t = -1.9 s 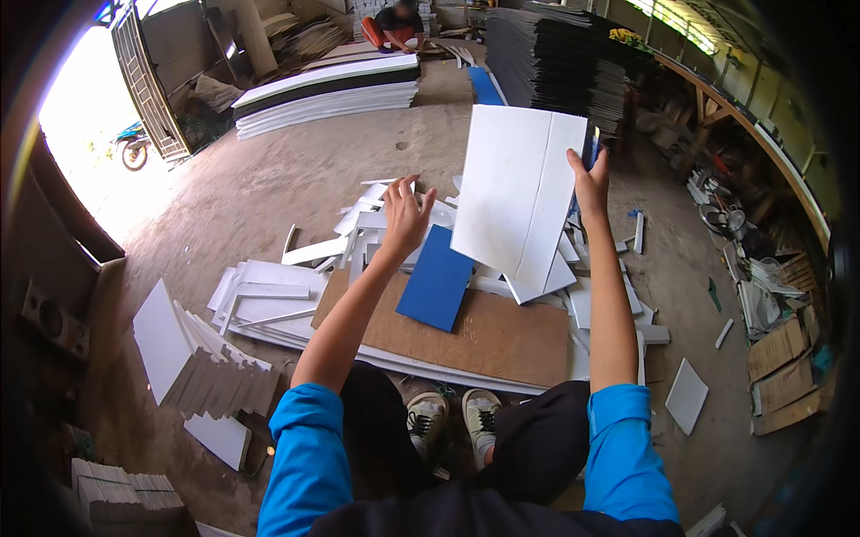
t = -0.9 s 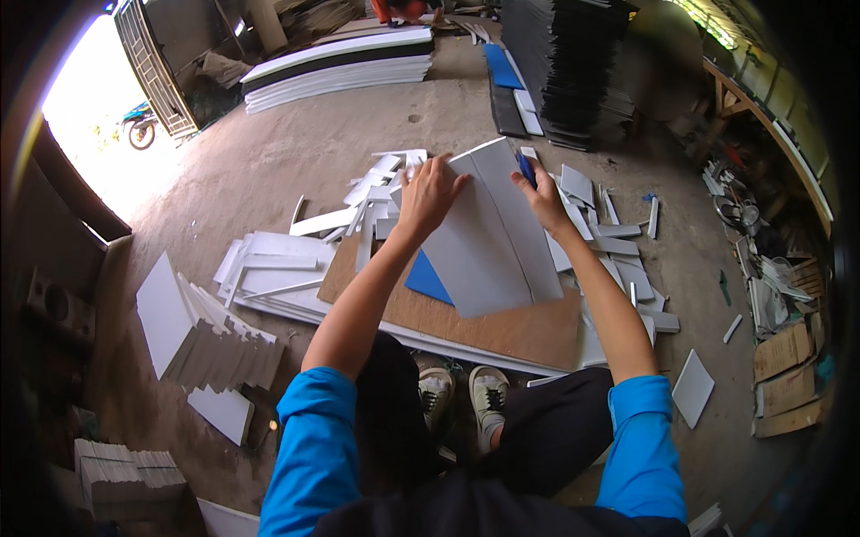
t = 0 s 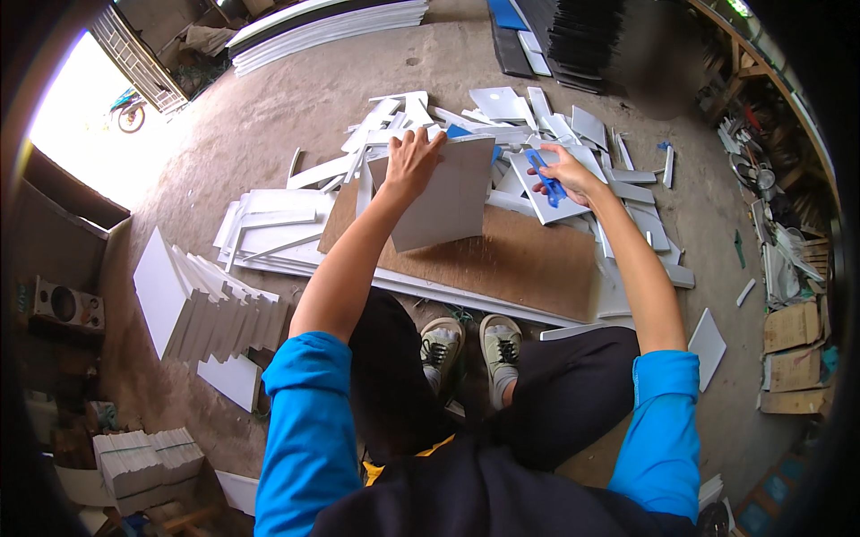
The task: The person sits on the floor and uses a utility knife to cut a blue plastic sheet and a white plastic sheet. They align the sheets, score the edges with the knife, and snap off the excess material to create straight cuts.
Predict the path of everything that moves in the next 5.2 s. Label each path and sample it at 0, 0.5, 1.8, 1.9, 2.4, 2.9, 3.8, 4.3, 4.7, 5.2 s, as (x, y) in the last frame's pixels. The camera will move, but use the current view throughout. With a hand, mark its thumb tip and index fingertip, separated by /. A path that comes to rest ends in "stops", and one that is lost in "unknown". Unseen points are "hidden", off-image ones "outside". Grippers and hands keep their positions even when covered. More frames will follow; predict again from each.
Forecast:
white plastic sheet: (435, 196) (432, 205) (430, 215) stops
blue utility knife: (544, 176) (524, 163) (475, 177) (476, 179) (468, 185) (473, 186) (480, 197) (479, 198) (488, 206) (487, 208)
left hand: (440, 160)/(438, 139) (442, 163)/(436, 147) (447, 150)/(443, 146) (448, 151)/(443, 147) (448, 157)/(440, 155) (450, 161)/(444, 155) (453, 169)/(447, 159) (452, 173)/(446, 158) stops
right hand: (541, 171)/(542, 148) (520, 166)/(522, 146) (472, 185)/(485, 183) (472, 187)/(485, 183) (458, 175)/(471, 170) (462, 179)/(477, 176) (466, 187)/(480, 186) (463, 179)/(476, 177) (469, 186)/(482, 190) (473, 190)/(476, 194)

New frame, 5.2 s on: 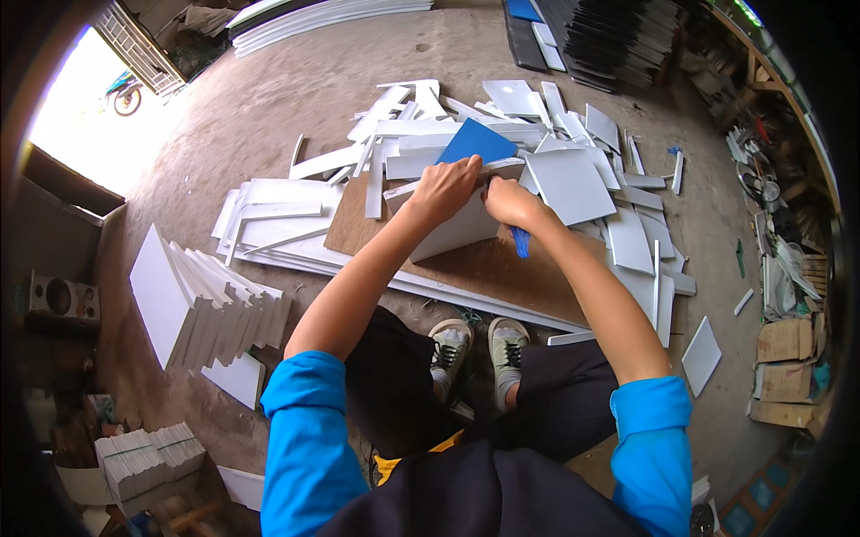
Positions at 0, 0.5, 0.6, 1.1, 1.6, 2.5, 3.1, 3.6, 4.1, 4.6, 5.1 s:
white plastic sheet: (450, 219) (451, 216) (446, 215) (448, 218) (450, 214) (444, 211) (437, 203) (442, 206) (437, 205) stops
blue utility knife: (505, 215) (508, 219) (506, 221) (504, 222) (508, 222) (498, 281) (511, 286) (504, 247) (492, 250) (486, 251) (483, 259)
narrow white plastic strip: hidden hidden hidden hidden hidden (504, 192) (492, 182) stops
left hand: (478, 180)/(469, 167) (488, 165)/(478, 158) (488, 165)/(477, 158) (488, 171)/(483, 163) (477, 176)/(474, 166) (505, 184)/(494, 170) (483, 170)/(474, 145) (477, 168)/(485, 136) (470, 167)/(479, 133) (466, 172)/(478, 134) (476, 180)/(485, 137)
right hand: (492, 196)/(493, 199) (489, 194)/(500, 197) (488, 200)/(497, 202) (487, 204)/(491, 208) (486, 202)/(494, 207) (491, 269)/(492, 272) (490, 272)/(496, 286) (497, 243)/(508, 237) (486, 236)/(493, 252) (481, 233)/(486, 250) (478, 243)/(479, 258)

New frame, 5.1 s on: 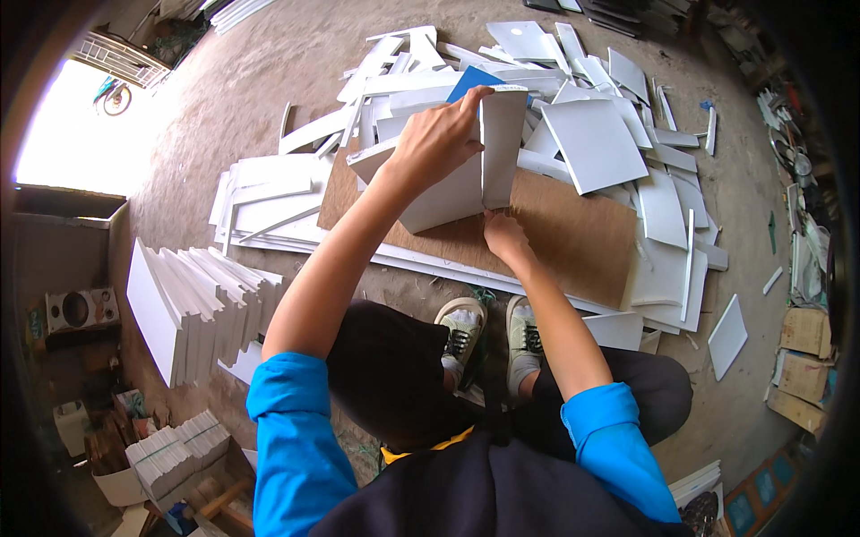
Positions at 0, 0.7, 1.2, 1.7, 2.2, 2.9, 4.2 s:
white plastic sheet: (433, 177) (418, 190) (437, 177) (514, 146) (507, 180) (529, 211) (518, 226)
blue utility knife: (499, 230) (501, 252) (572, 181) (661, 130) (618, 145) (603, 147) (583, 143)
narrow white plastic strip: (501, 145) (481, 144) (467, 140) (454, 135) stops
left hand: (482, 145)/(490, 92) (448, 134)/(446, 94) (360, 86)/(351, 104) (409, 70)/(392, 76) (475, 97)/(432, 91) (501, 117)/(458, 102) (504, 128)/(463, 119)
right hand: (492, 212)/(494, 228) (491, 240)/(501, 252) (561, 151)/(558, 180) (627, 124)/(644, 128) (582, 145)/(599, 134) (569, 150)/(587, 144) (560, 158)/(569, 135)

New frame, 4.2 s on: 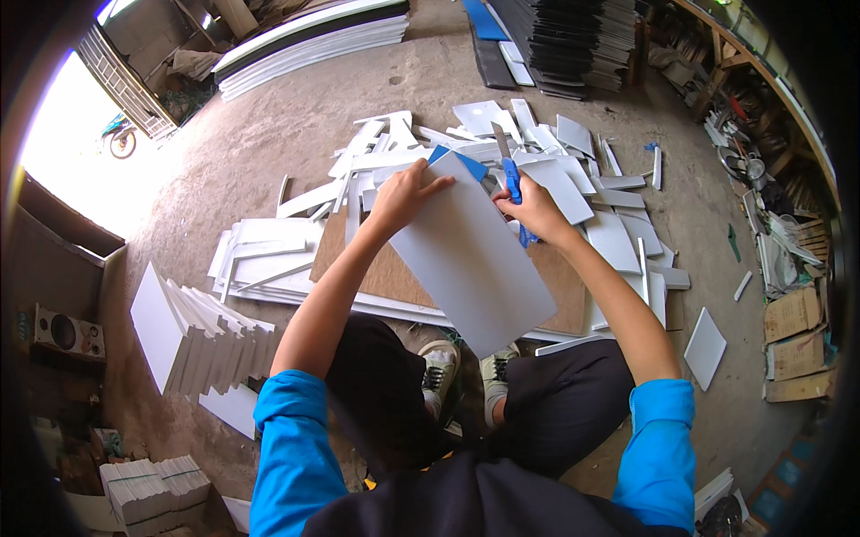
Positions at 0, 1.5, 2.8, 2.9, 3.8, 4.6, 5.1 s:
white plastic sheet: (469, 254) (450, 285) (490, 271) (490, 271) (485, 284) stops
blue utility knife: (513, 185) (527, 265) (525, 267) (526, 268) (524, 262) (509, 263) (510, 272)
left hand: (452, 180)/(424, 179) (450, 225)/(441, 225) (520, 237)/(508, 245) (521, 239)/(510, 249) (495, 247)/(488, 222) (494, 252)/(493, 234) (493, 251)/(493, 234)
right hand: (496, 199)/(503, 182) (525, 256)/(519, 267) (519, 270)/(517, 278) (521, 268)/(518, 279) (518, 257)/(524, 254) (505, 263)/(513, 253) (503, 256)/(507, 256)

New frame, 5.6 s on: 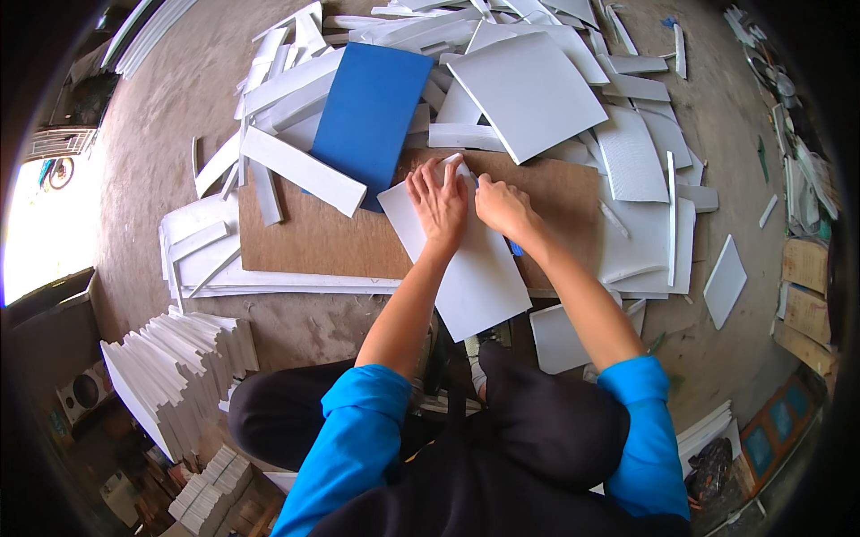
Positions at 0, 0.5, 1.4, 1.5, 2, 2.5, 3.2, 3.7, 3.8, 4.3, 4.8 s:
blue utility knife: (497, 212) (510, 234) (494, 207) (493, 208) (491, 194) (503, 218) stops
right hand: (483, 193)/(490, 191) (500, 214)/(506, 213) (479, 185)/(489, 185) (479, 185)/(488, 186) (478, 181)/(483, 179) (484, 198)/(494, 198) (481, 188)/(490, 190) (490, 191)/(500, 195) (491, 194)/(501, 198) (490, 198)/(498, 202) (490, 202)/(494, 199)

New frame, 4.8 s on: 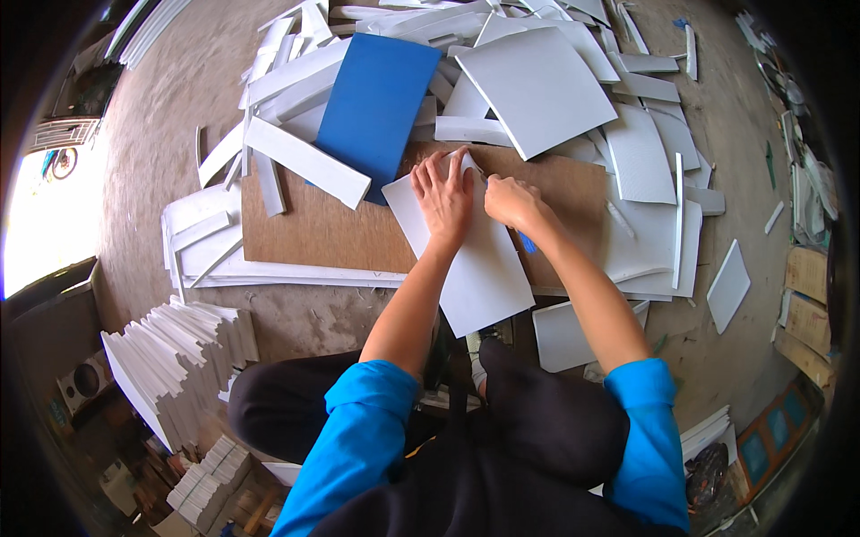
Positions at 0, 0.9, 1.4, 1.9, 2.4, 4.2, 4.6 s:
white plastic sheet: (460, 243) (460, 243) (462, 245) (423, 257) (303, 448) (345, 417) (351, 452)
blue utility knife: (508, 212) (516, 243) (539, 236) (541, 216) (502, 392) (511, 367) (498, 373)
left hand: (468, 174)/(463, 150) (467, 175)/(463, 150) (468, 167)/(450, 154) (455, 135)/(445, 138) (156, 210)/(199, 182) (383, 237)/(364, 228) (330, 236)/(336, 230)
right hand: (496, 198)/(500, 196) (509, 229)/(513, 225) (532, 223)/(540, 222) (472, 241)/(505, 238) (350, 372)/(385, 338) (430, 326)/(457, 314) (457, 285)/(459, 319)

